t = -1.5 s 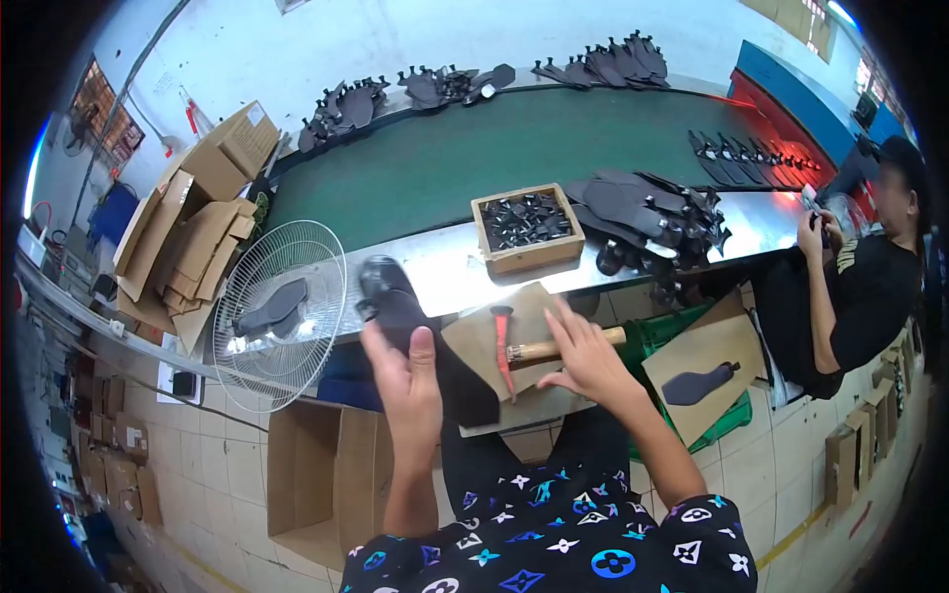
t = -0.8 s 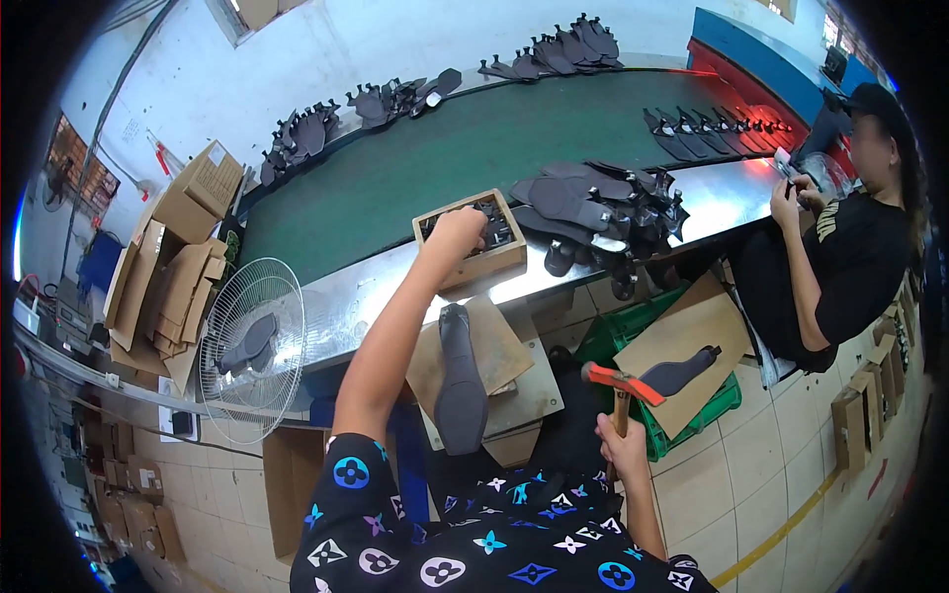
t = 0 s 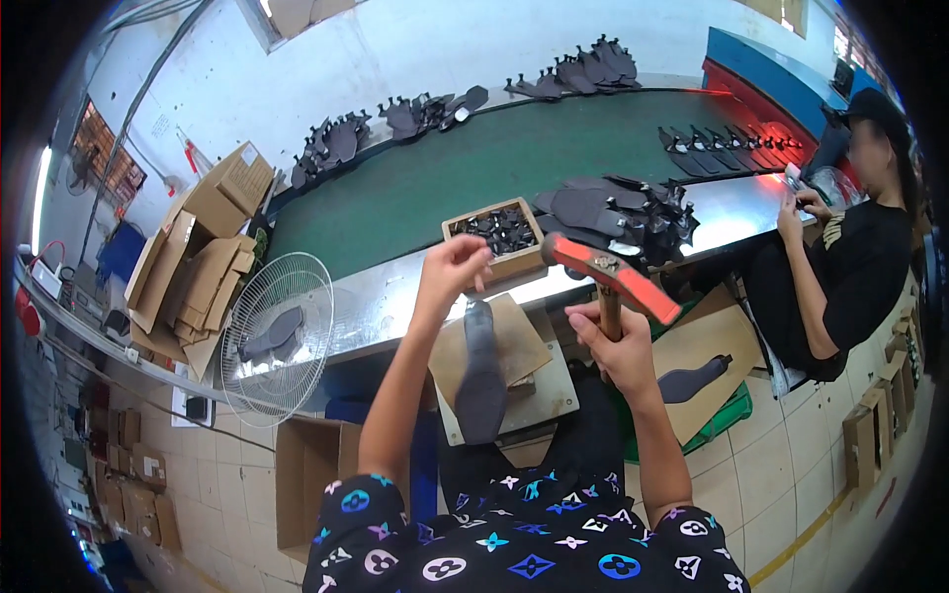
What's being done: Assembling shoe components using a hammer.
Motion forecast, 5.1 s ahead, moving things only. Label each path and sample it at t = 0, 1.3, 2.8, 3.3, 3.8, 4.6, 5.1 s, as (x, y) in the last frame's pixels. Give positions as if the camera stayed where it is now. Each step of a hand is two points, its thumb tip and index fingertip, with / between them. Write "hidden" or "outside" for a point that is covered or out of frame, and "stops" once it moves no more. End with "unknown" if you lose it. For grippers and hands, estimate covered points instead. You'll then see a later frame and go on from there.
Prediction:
red-headed hammer with wooden handle: (609, 304) (507, 270) (523, 330) (533, 325) (510, 369) stops
dark high-heel shoe sole: (480, 374) (497, 377) (524, 393) (532, 408) (533, 513) (540, 560) (559, 535)
small black heel tip: (483, 258) (482, 303) (489, 324) (491, 356) (488, 422) (506, 464) (518, 445)
left hand: (487, 255)/(488, 253) (493, 313)/(483, 301) (499, 350)/(461, 291) (492, 373)/(487, 364) (490, 442)/(519, 462) (503, 485)/(532, 502) (513, 463)/(531, 456)
right hand: (573, 319)/(569, 307) (493, 303)/(493, 293) (524, 357)/(515, 323) (526, 345)/(516, 316) (489, 427)/(481, 422) (501, 448)/(492, 462) (501, 450)/(486, 437)

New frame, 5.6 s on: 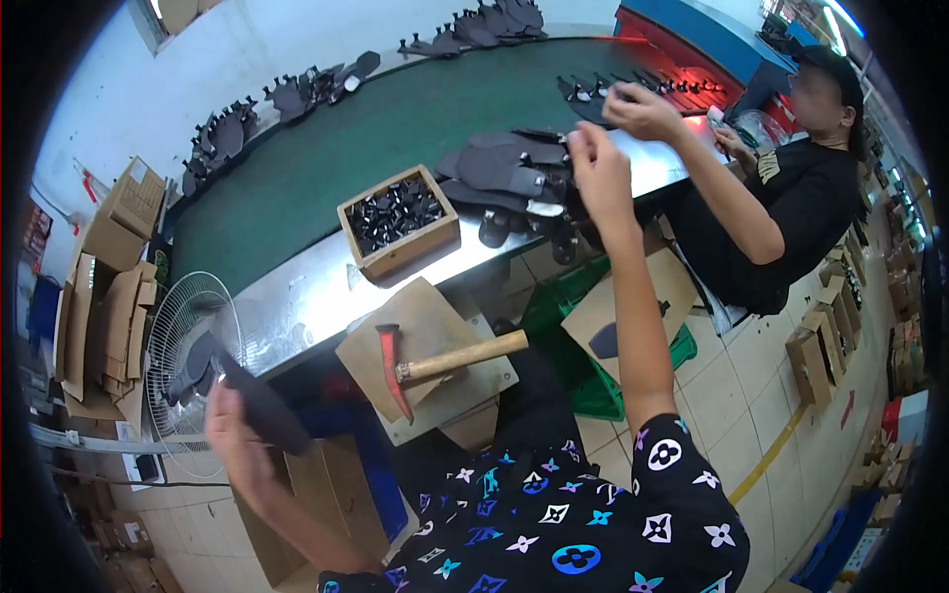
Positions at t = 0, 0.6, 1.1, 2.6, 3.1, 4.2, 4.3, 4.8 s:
red-headed hammer with wooden handle: (439, 363) (439, 363) (439, 363) (577, 390) (577, 354) (449, 274) (433, 268) (401, 292)
dark high-heel shoe sole: (252, 388) (195, 370) stops
dark high-heel shoe sole: hidden hidden hidden (422, 351) (416, 359) (422, 358) (422, 358) (442, 375)
left hand: (233, 398)/(224, 382) (242, 398)/(230, 380) (276, 388)/(268, 371) (394, 293)/(381, 273) (409, 211)/(406, 206) (400, 292)/(388, 277) (401, 295)/(389, 280) (408, 320)/(396, 303)
right hand: (569, 145)/(574, 136) (555, 124)/(559, 114) (570, 114)/(560, 87) (559, 398)/(572, 404) (548, 357)/(544, 361) (419, 313)/(420, 300) (411, 302)/(413, 291) (407, 310)/(403, 295)

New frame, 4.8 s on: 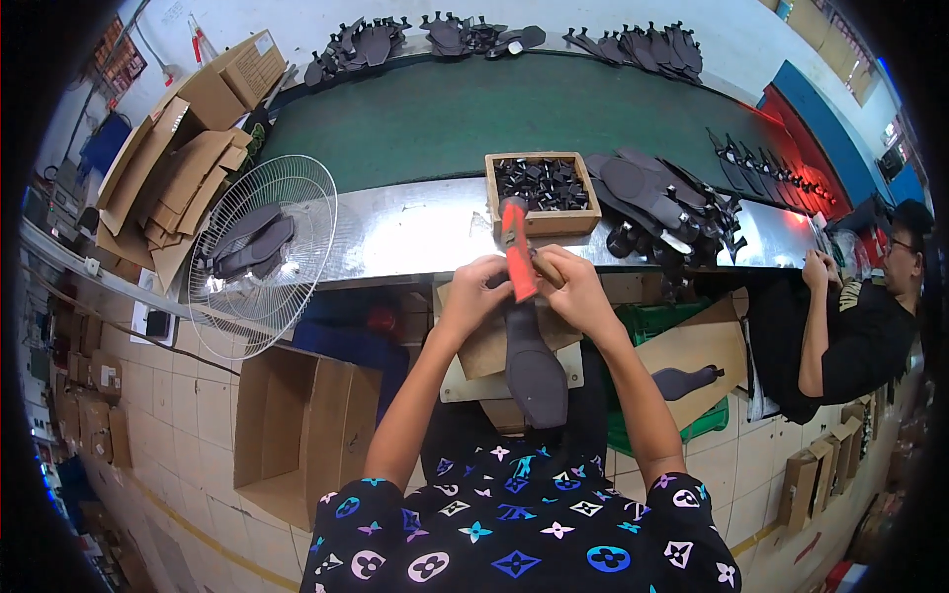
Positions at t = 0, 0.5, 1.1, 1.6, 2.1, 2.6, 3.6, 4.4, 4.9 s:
red-headed hammer with wooden handle: (531, 258) (574, 297) (634, 316) (528, 318) (526, 336) (526, 336) (526, 336) (646, 395) (643, 367)
dark high-heel shoe sole: (529, 351) (530, 349) (529, 346) (534, 457) (513, 521) (331, 305) (251, 248) stops
dark high-heel shoe sole: hidden hidden hidden hidden hidden hidden (523, 276) (486, 331) (486, 331)
small black heel tip: (528, 266) (522, 272) (519, 274) (539, 382) (566, 479) hidden hidden hidden hidden
left hand: (519, 287)/(514, 266) (520, 282)/(522, 267) (520, 304)/(509, 249) (535, 415)/(547, 408) (542, 504)/(564, 505) (240, 303)/(236, 287) (498, 295)/(483, 265) (517, 174)/(521, 168) (507, 165)/(502, 166)
right hand: (531, 277)/(532, 262) (562, 313)/(562, 284) (585, 326)/(591, 295) (542, 329)/(532, 301) (565, 502)/(555, 460) (678, 255)/(686, 240) (550, 313)/(554, 276) (627, 398)/(622, 401) (621, 366)/(617, 366)

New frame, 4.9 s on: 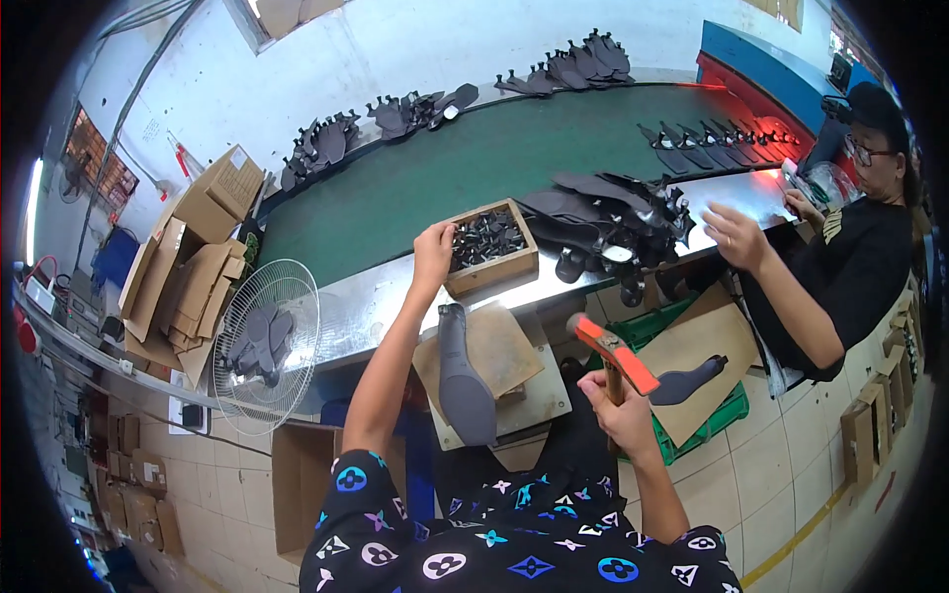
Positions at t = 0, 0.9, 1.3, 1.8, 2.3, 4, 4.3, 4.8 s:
red-headed hammer with wooden handle: (614, 378) (517, 285) (497, 307) (487, 319) (485, 325) (522, 361) (496, 353) (493, 373)
dark high-heel shoe sole: (461, 377) (469, 376) (514, 391) (502, 396) (503, 398) (507, 405) (497, 476) (489, 528)
small black heel tip: (455, 227) (485, 309) (476, 326) hidden hidden (483, 339) (483, 410) (499, 466)
left hand: (456, 227)/(454, 229) (457, 309)/(447, 298) (479, 336)/(473, 319) (478, 341)/(475, 323) (485, 338)/(477, 320) (481, 352)/(474, 330) (480, 425)/(489, 422) (485, 486)/(512, 484)
right hand: (585, 382)/(585, 383) (491, 316)/(495, 306) (483, 325)/(483, 316) (491, 332)/(482, 319) (485, 335)/(483, 321) (505, 365)/(504, 336) (509, 365)/(493, 335) (504, 477)/(484, 450)

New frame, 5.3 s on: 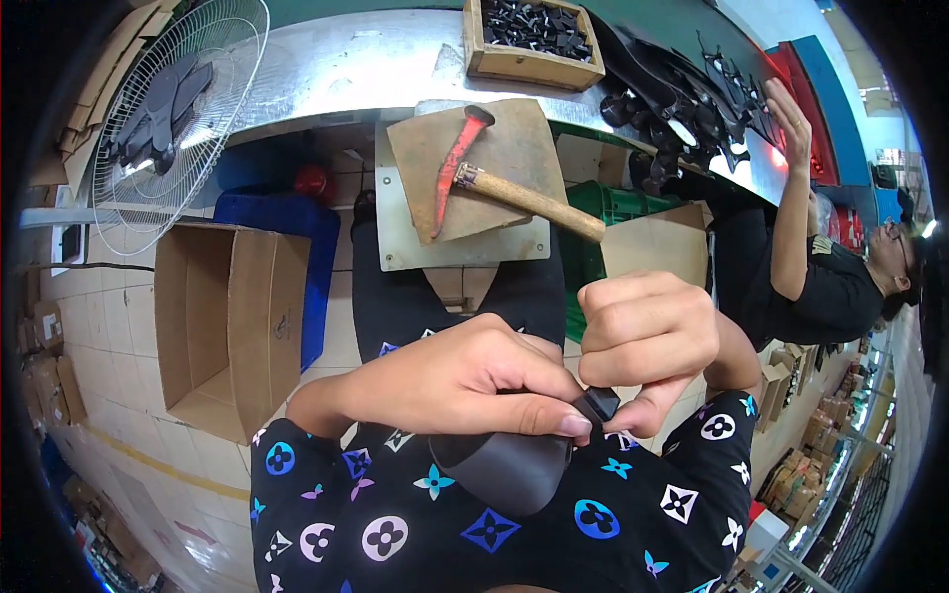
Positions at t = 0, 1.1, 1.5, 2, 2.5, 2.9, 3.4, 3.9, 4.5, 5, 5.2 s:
red-headed hammer with wooden handle: (506, 191) (506, 191) (506, 191) (554, 220) (647, 305) (689, 303) (727, 215) (687, 175) (532, 92) (505, 118) (523, 111)
dark high-heel shoe sole: (512, 460) (171, 100) stops
dark high-heel shoe sole: hidden (731, 89) (699, 29) (489, 202) (496, 211) (496, 211) (496, 211) (496, 211) (470, 217) stops
small black heel tip: hidden hidden hidden hidden hidden (538, 15) (638, 187) (582, 208) (494, 112) (494, 120) (494, 123)
left hand: (570, 436)/(581, 428) (153, 135)/(111, 128) (530, 92)/(508, 5) (453, 142)/(439, 109) (515, 23)/(512, 18) (532, 13)/(535, 13) (616, 207)/(655, 114) (555, 188)/(571, 150) (484, 140)/(478, 119) (488, 142)/(481, 123) (478, 136)/(480, 112)
right hand: (610, 426)/(586, 367) (722, 101)/(730, 106) (668, 54)/(594, 38) (544, 237)/(573, 215) (623, 314)/(630, 306) (662, 284)/(674, 258) (661, 230)/(640, 182) (605, 206)/(588, 186) (507, 120)/(505, 108) (505, 137)/(503, 116) (516, 137)/(518, 120)

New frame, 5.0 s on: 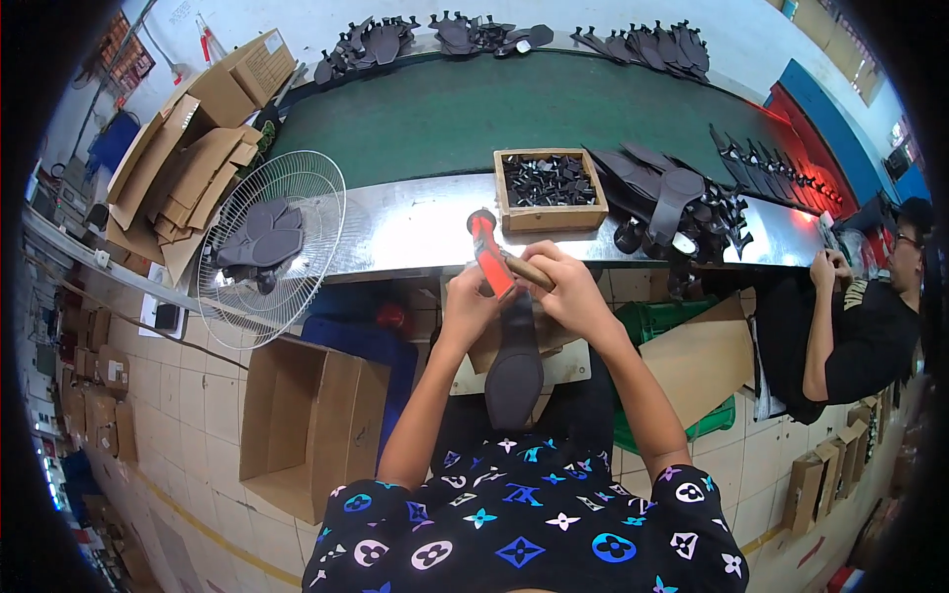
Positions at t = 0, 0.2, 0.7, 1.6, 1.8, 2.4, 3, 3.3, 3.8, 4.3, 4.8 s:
red-headed hammer with wooden handle: (522, 268) (532, 262) (566, 300) (597, 297) (539, 317) (537, 330) stops
dark high-heel shoe sole: (515, 356) (516, 352) (516, 353) (527, 380) (534, 456) (536, 531) (537, 490) (554, 495) (556, 493) (553, 473) (550, 481)
small black heel tip: (516, 270) (516, 273) (515, 275) (527, 311) (548, 376) (591, 481) (574, 412) (585, 415) (584, 416) (573, 410) (563, 405)
left hand: (515, 288)/(509, 273) (508, 284)/(508, 263) (512, 287)/(512, 265) (524, 335)/(531, 326) (546, 399)/(548, 409) (562, 495)/(580, 500) (560, 439)/(577, 437) (575, 440)/(594, 453) (574, 443)/(592, 447) (560, 417)/(571, 422) (553, 422)/(564, 434)
right hand: (524, 284)/(521, 267) (530, 284)/(531, 269) (562, 326)/(567, 294) (586, 309)/(591, 286) (553, 329)/(559, 309) (590, 493)/(582, 461) (591, 441)/(549, 408) (610, 409)/(560, 416) (604, 406)/(561, 413) (563, 403)/(542, 388) (563, 409)/(540, 390)

